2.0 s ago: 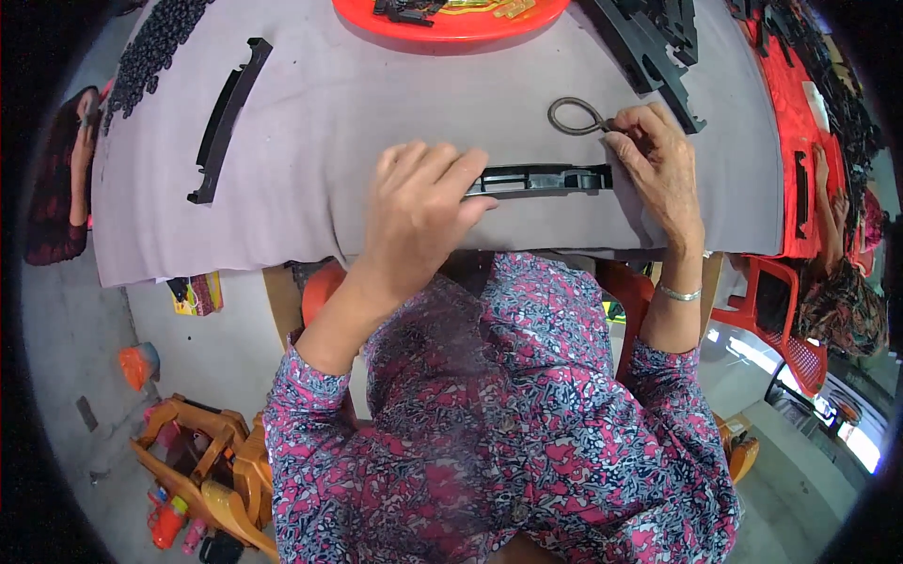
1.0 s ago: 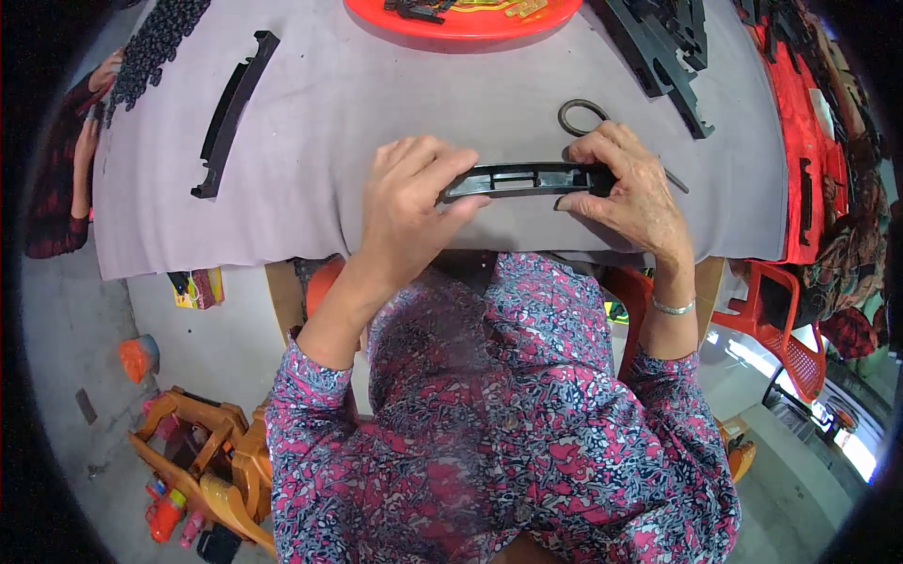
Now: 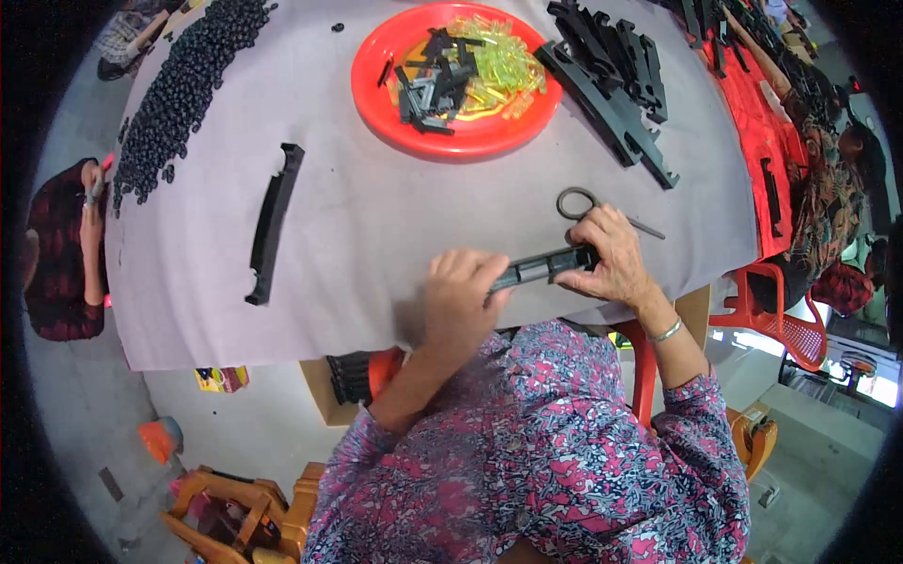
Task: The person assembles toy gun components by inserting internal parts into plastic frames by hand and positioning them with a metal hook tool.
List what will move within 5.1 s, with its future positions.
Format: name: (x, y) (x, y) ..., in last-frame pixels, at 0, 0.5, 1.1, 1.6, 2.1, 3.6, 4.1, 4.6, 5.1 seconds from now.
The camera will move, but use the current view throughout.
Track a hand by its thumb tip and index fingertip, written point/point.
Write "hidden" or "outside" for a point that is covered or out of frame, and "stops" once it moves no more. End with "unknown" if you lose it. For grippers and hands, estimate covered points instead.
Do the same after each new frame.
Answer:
black plastic toy gun frame: (531, 269) (517, 268) (502, 273) (509, 258) (523, 242) (524, 257) (527, 260) (539, 225) (539, 222)
left hand: (505, 290)/(501, 262) (485, 290)/(485, 261) (465, 293)/(455, 263) (482, 278)/(470, 250) (508, 263)/(500, 233) (502, 277)/(500, 243) (505, 277)/(509, 251) (510, 266)/(507, 239) (533, 283)/(522, 239)
right hand: (556, 279)/(578, 243) (544, 278)/(565, 239) (534, 283)/(548, 247) (539, 266)/(557, 236) (552, 251)/(566, 220) (552, 267)/(573, 236) (556, 264)/(571, 233) (577, 246)/(600, 210) (543, 228)/(525, 225)

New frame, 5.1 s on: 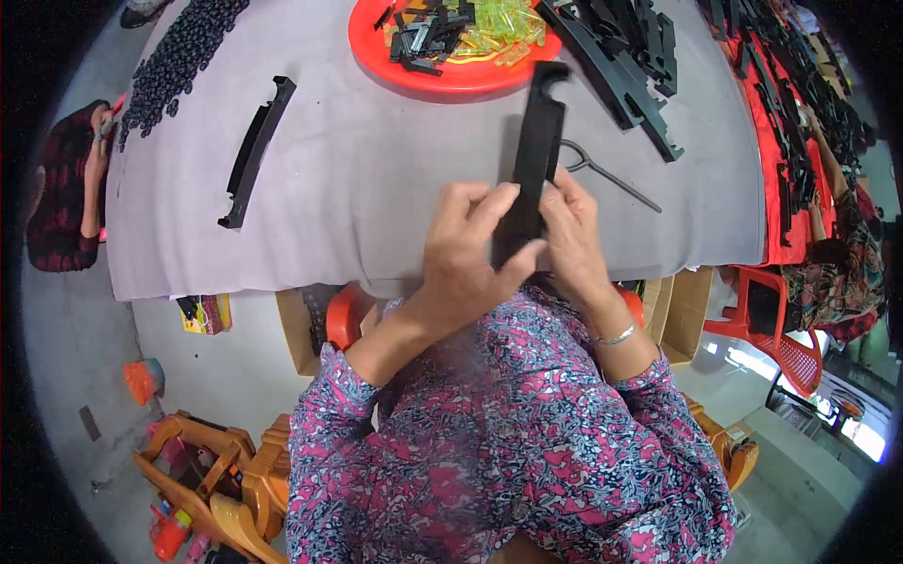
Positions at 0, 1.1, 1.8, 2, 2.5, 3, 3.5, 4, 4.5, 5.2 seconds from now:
black plastic toy gun frame: (532, 172) (516, 222) (516, 212) (514, 215) (507, 217) (506, 215) stops
translucent green plastic insert: hidden hidden (524, 71) (529, 188) (506, 212) stops
left hand: (519, 238)/(510, 185) (504, 237)/(507, 206) (503, 224)/(502, 198) (492, 227)/(492, 197) (489, 234)/(487, 207) (489, 232)/(485, 208) (490, 233)/(487, 207) stops
right hand: (535, 179)/(517, 175) (522, 55)/(523, 50) (530, 81)/(526, 71) (554, 185)/(544, 170) (536, 224)/(523, 206) (524, 210)/(523, 198) (520, 205)/(514, 192) (539, 215)/(538, 196) (506, 246)/(500, 219) (577, 215)/(584, 202)

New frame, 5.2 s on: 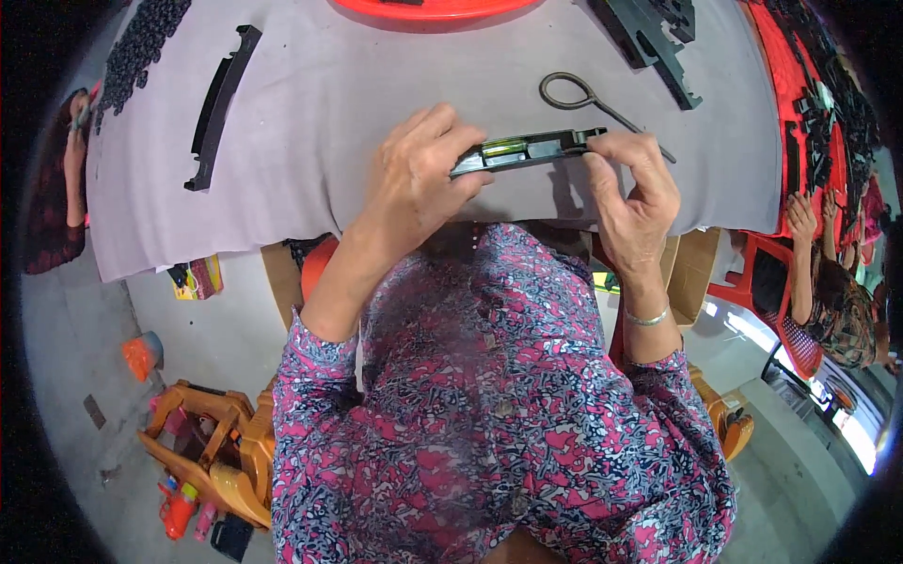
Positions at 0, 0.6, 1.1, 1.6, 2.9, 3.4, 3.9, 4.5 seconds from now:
metal hook tool with ring handle: (608, 110) (608, 110) (608, 110) (605, 109) (630, 129) (600, 127) (631, 68) (589, 71)
left hand: (479, 174)/(476, 140) (479, 178)/(478, 145) (480, 179)/(481, 145) (497, 173)/(499, 136) (501, 173)/(498, 141) (494, 174)/(498, 144) (490, 176)/(492, 140) (381, 78)/(393, 94)
right hand: (584, 159)/(592, 145) (523, 180)/(524, 142) (594, 108)/(612, 78) (565, 111)/(577, 89) (717, 67)/(678, 121) (656, 64)/(629, 117) (616, 7)/(618, 33) (551, 46)/(560, 39)

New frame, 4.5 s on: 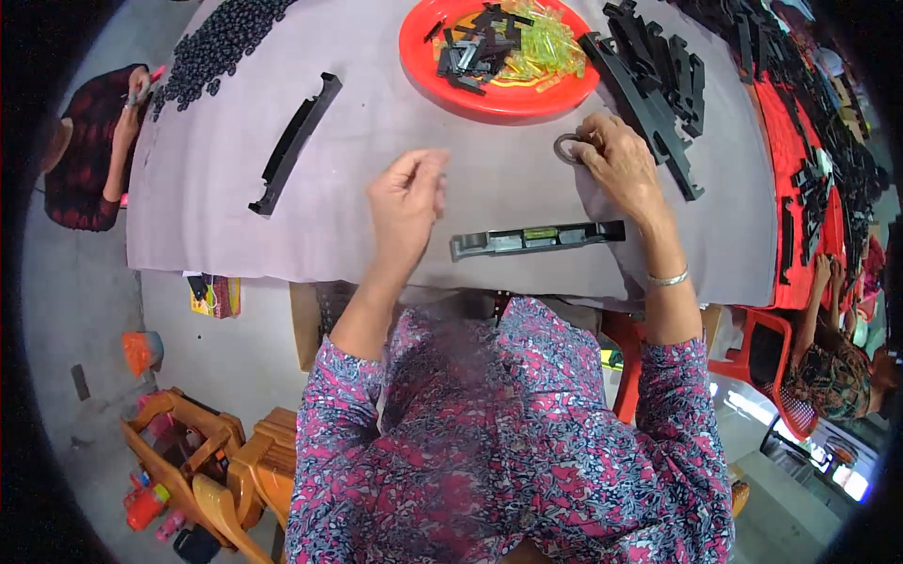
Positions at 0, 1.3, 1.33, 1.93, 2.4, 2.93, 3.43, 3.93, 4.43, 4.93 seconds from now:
small black plastic strip: hidden (536, 60) (535, 63) (540, 53) (545, 75) (526, 182) (538, 209) (543, 225) (540, 226) (534, 226)
left hand: (444, 154)/(450, 168) (469, 160)/(454, 192) (470, 161)/(457, 189) (471, 162)/(466, 167) (471, 165)/(466, 161) (512, 200)/(508, 176) (523, 220)/(526, 198) (510, 229)/(517, 207) (509, 229)/(518, 212) (509, 231)/(520, 215)
right hand: (580, 141)/(588, 134) (548, 47)/(543, 49) (552, 50)/(545, 53) (561, 46)/(554, 50) (562, 68)/(554, 64) (544, 170)/(537, 166) (556, 200)/(560, 195) (565, 216)/(570, 217) (563, 225)/(567, 225) (558, 221)/(566, 219)

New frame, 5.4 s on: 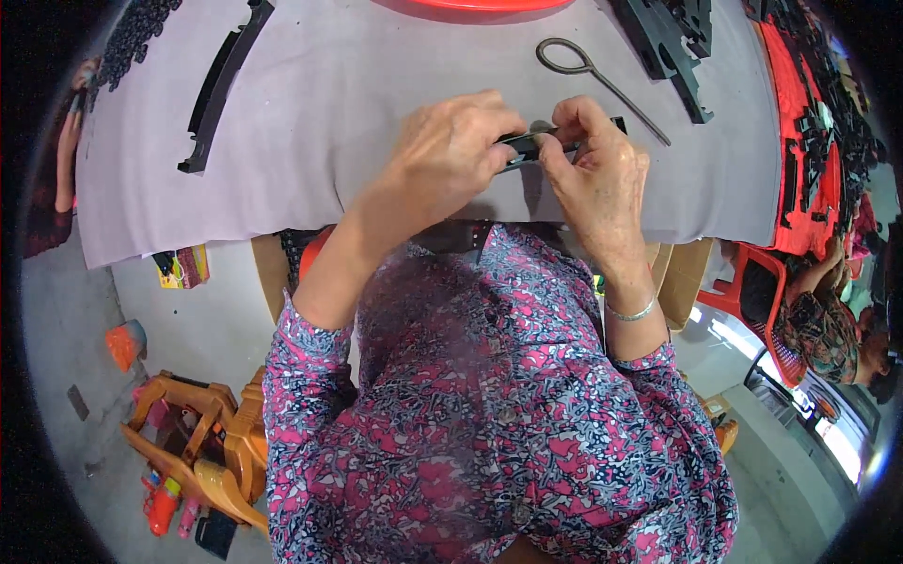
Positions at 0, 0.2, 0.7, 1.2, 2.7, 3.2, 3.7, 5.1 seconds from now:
black plastic toy gun frame: (522, 151) (527, 150) (531, 147) (526, 145) (518, 151) (521, 148) (536, 143) (544, 142)
metal hook tool with ring handle: (604, 82) (604, 82) (604, 82) (604, 82) (604, 82) (604, 82) (604, 82) (707, 131)
left hand: (508, 147)/(516, 125) (511, 146)/(518, 125) (516, 141)/(517, 127) (510, 140)/(513, 127) (466, 182)/(494, 160) (468, 181)/(496, 156) (500, 160)/(511, 149) (522, 140)/(526, 129)
right hand: (548, 138)/(561, 127) (552, 138)/(563, 122) (557, 134)/(569, 126) (537, 171)/(539, 146) (532, 176)/(519, 158) (533, 177)/(518, 156) (616, 115)/(617, 96) (791, 97)/(739, 143)

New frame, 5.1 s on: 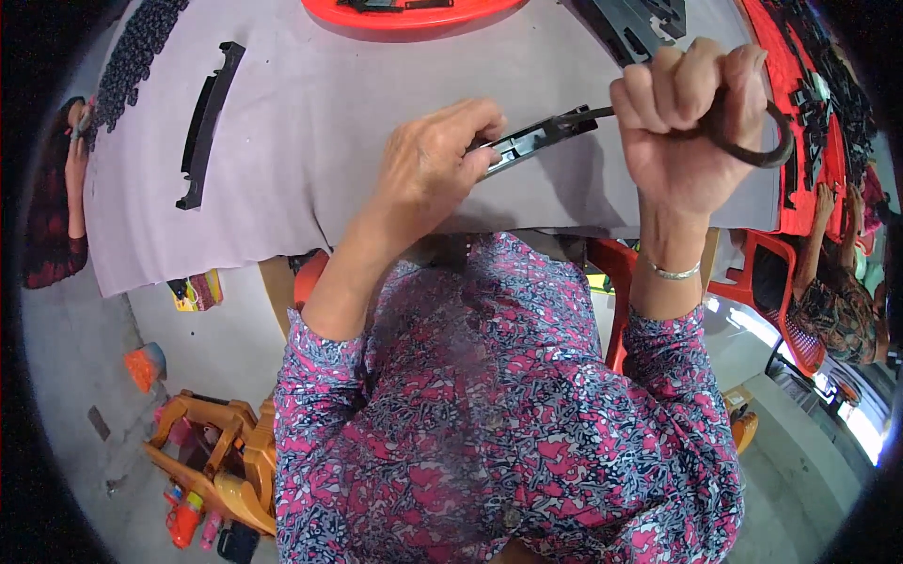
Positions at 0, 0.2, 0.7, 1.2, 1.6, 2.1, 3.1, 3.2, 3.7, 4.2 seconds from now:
metal hook tool with ring handle: (663, 113) (624, 117) (595, 124) (560, 127) (594, 113) (587, 117) (604, 108) (605, 108) (597, 112) (591, 116)
left hand: (488, 149)/(490, 137) (490, 149)/(504, 129) (496, 151)/(508, 128) (502, 147)/(506, 135) (501, 149)/(510, 132) (506, 147)/(509, 132) (501, 153)/(511, 135) (501, 154)/(511, 136) (501, 152)/(515, 131) (502, 152)/(517, 132)
right hand: (758, 58)/(705, 121) (706, 54)/(657, 122) (688, 65)/(646, 109) (542, 94)/(557, 129) (623, 43)/(615, 122) (578, 54)/(589, 117) (643, 56)/(627, 113) (642, 57)/(625, 113) (634, 63)/(616, 115) (627, 68)/(608, 125)

